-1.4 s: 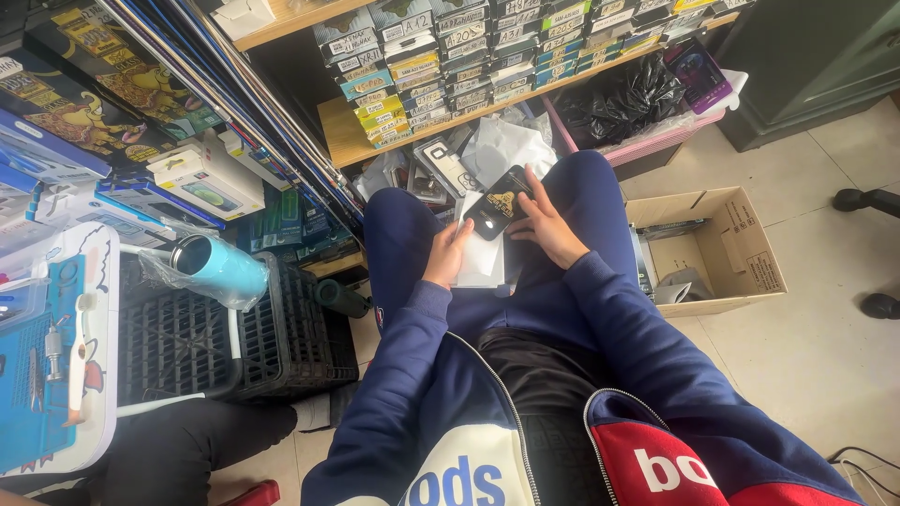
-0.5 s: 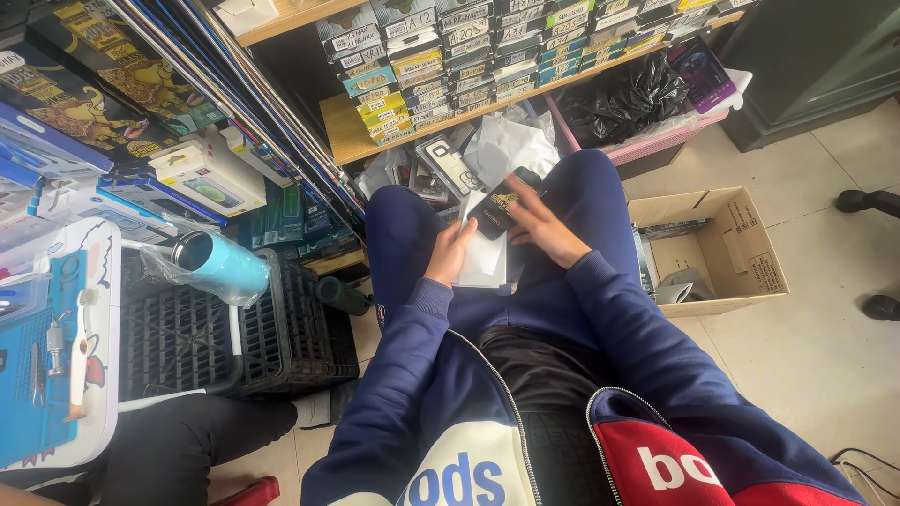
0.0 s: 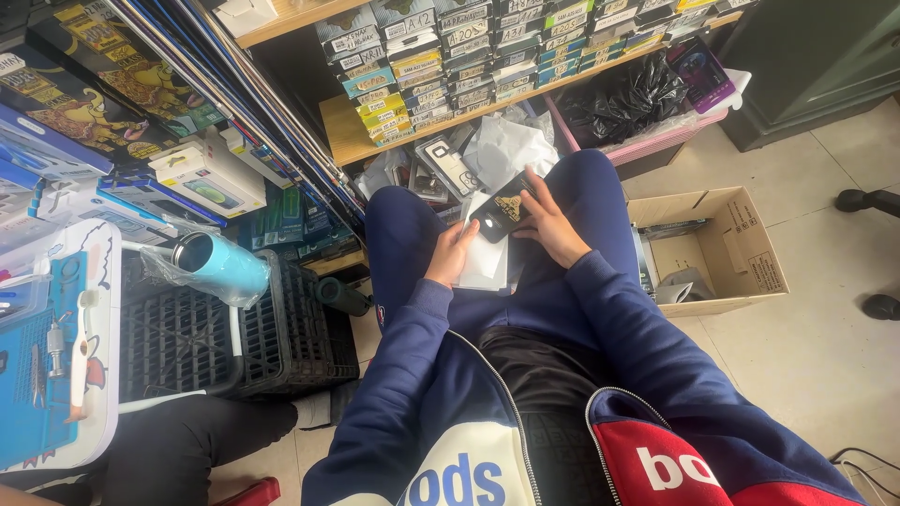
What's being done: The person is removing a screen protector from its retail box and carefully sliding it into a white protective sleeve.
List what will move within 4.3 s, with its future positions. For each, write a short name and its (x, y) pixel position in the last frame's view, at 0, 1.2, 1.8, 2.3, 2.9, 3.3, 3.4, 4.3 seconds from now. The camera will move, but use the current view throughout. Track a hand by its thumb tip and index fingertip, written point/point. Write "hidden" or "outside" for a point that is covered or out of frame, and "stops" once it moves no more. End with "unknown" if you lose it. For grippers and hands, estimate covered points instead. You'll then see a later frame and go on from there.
black screen protector with gold print: (505, 207) (499, 198) (493, 191) (502, 200) (504, 204) (508, 200) (502, 203) (497, 197)
right hand: (522, 192)/(524, 168) (509, 198)/(497, 183) (487, 227)/(469, 230) (497, 211)/(495, 182) (520, 195)/(526, 166) (496, 215)/(480, 207) (512, 198)/(507, 175) (518, 194)/(524, 166)

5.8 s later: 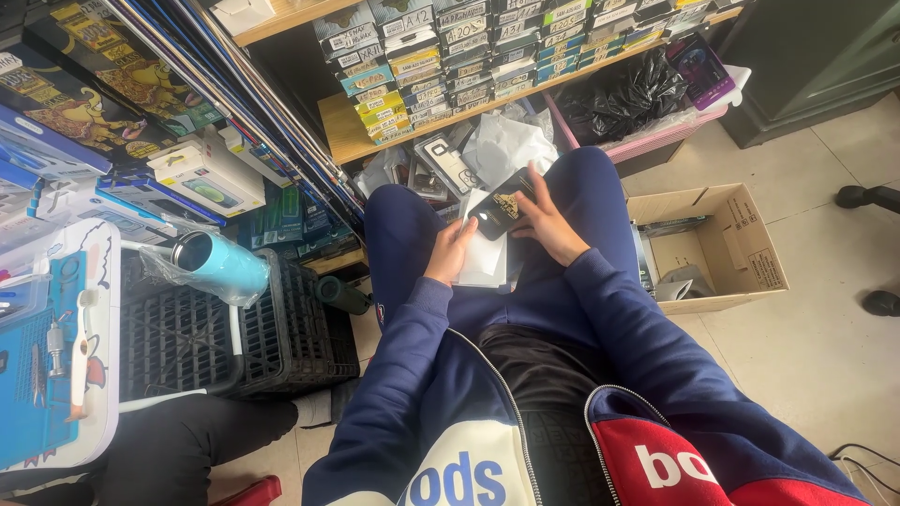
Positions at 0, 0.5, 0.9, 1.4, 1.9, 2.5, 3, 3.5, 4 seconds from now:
right hand: (515, 192)/(525, 162) (516, 191)/(519, 167) (484, 231)/(469, 215) (497, 209)/(489, 188) (523, 187)/(516, 170) (516, 193)/(514, 170) (493, 212)/(480, 204) (481, 231)/(465, 218) (521, 190)/(524, 164)

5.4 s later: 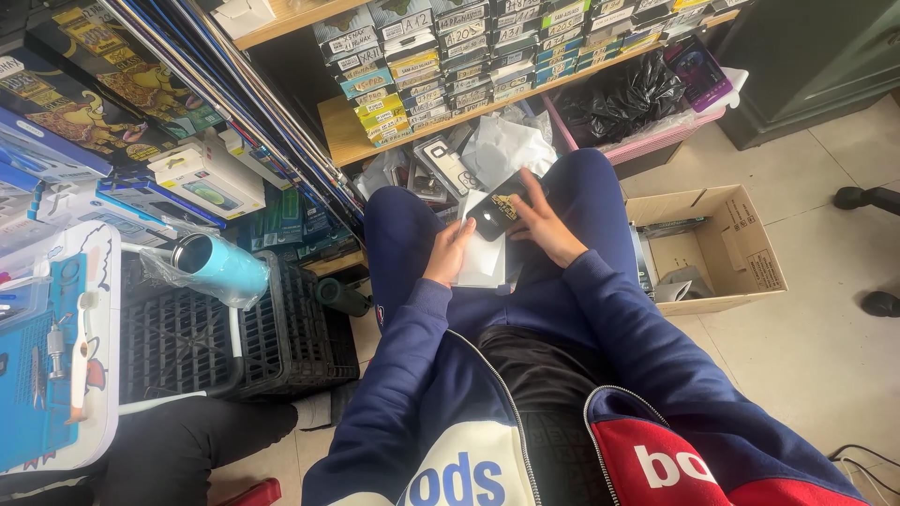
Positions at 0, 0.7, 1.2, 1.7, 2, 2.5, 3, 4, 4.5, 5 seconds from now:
right hand: (512, 195)/(517, 168) (493, 214)/(488, 189) (514, 197)/(519, 170) (518, 193)/(518, 170) (482, 227)/(468, 210) (491, 216)/(482, 195) (519, 194)/(520, 169) (487, 222)/(472, 218) (487, 228)/(476, 206) (503, 203)/(494, 183)

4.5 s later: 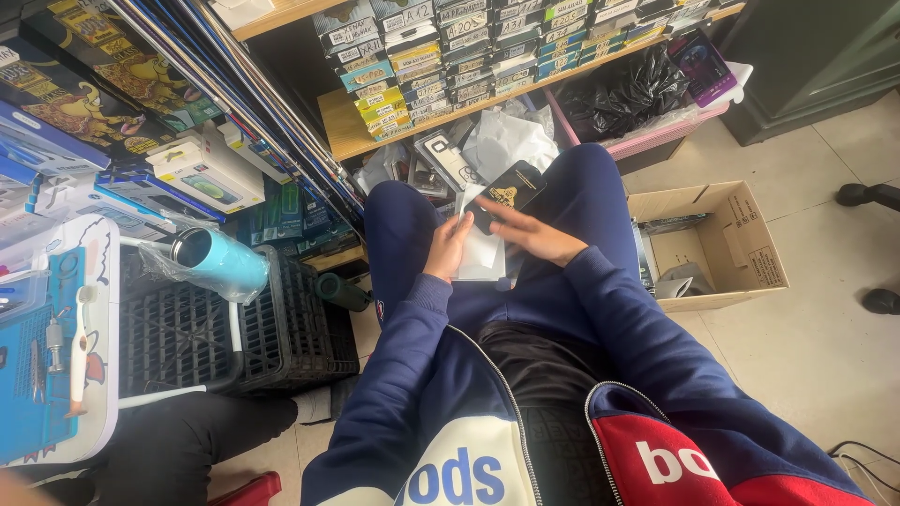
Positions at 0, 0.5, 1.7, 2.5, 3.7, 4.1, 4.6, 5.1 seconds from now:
right hand: (487, 223)/(477, 201) (504, 198)/(495, 178) (509, 193)/(498, 177) (513, 192)/(521, 162) (509, 194)/(513, 164) (512, 188)/(499, 173) (485, 215)/(468, 222) (489, 208)/(471, 201)

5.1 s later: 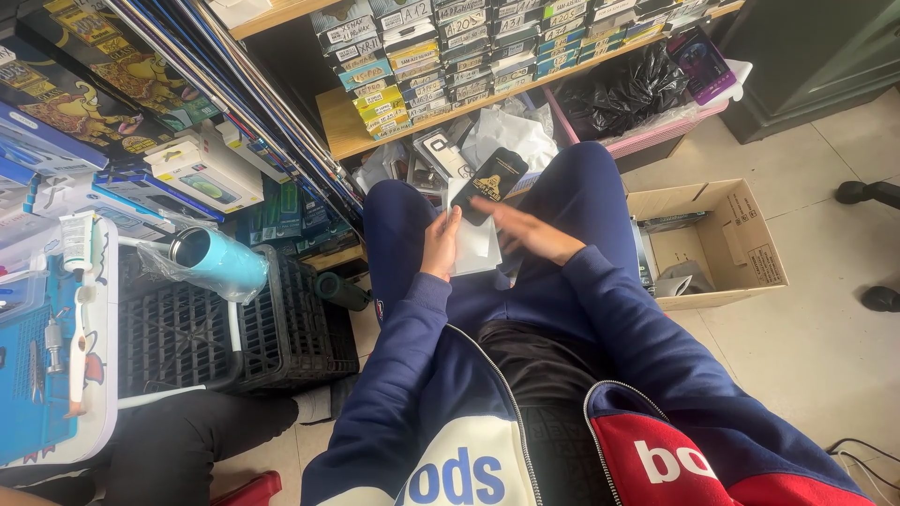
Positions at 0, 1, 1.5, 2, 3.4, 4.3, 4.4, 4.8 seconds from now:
black screen protector with gold print: (489, 186) (503, 189) (507, 195) (507, 193) (493, 186) (491, 187) (495, 191) (502, 191)
left hand: (458, 204)/(462, 207) (470, 206)/(474, 209) (473, 210)/(480, 213) (472, 207)/(477, 209) (462, 205)/(467, 208) (458, 205)/(464, 208) (465, 206)/(471, 209) (469, 206)/(474, 211)
right hand: (489, 206)/(471, 199) (497, 200)/(483, 188) (483, 224)/(470, 207) (492, 215)/(481, 200) (485, 220)/(466, 219) (511, 188)/(497, 177) (522, 184)/(522, 162) (489, 204)/(476, 195)

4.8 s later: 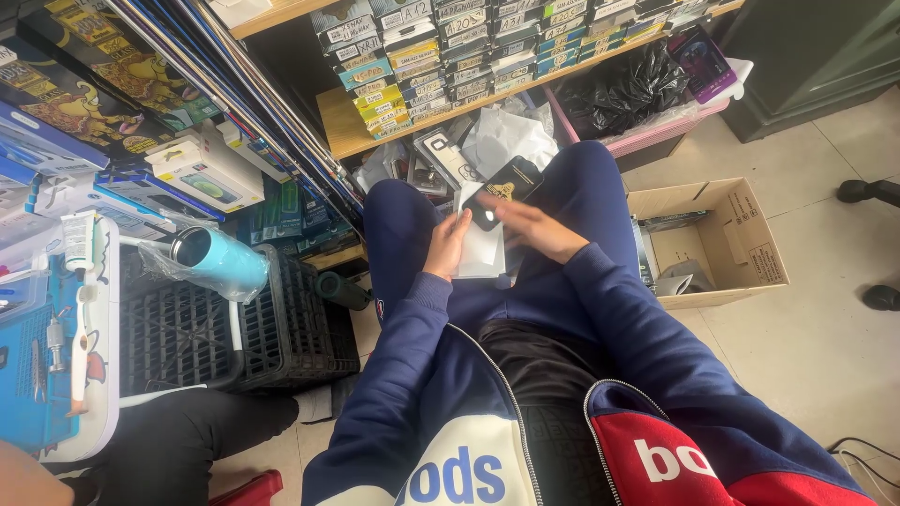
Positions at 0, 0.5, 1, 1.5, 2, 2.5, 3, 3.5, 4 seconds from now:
black screen protector with gold print: (503, 191) (505, 189) (503, 205) (524, 172) (529, 168) (514, 183) (514, 196) hidden hidden
white protective sleeve: (481, 246) (486, 245) (492, 261) (490, 254) (491, 254) (491, 256) (491, 261) (485, 257) (522, 200)
flat white plastic-wrapped pack: hidden hidden (465, 208) (472, 205) (472, 205) (471, 208) (475, 210) (470, 211) (475, 238)
left hand: (470, 206)/(476, 210) (483, 208)/(488, 213) (478, 205)/(477, 207) (484, 213)/(486, 219) (485, 213)/(488, 218) (485, 211)/(491, 220) (485, 217)/(490, 226) (482, 209)/(488, 220) (462, 204)/(483, 210)
right hand: (491, 204)/(477, 195) (520, 187)/(514, 187) (502, 194)/(499, 204) (534, 176)/(524, 176) (539, 170)/(530, 171) (527, 181)/(517, 186) (529, 185)/(532, 161) (497, 210)/(491, 214) (547, 177)/(549, 159)

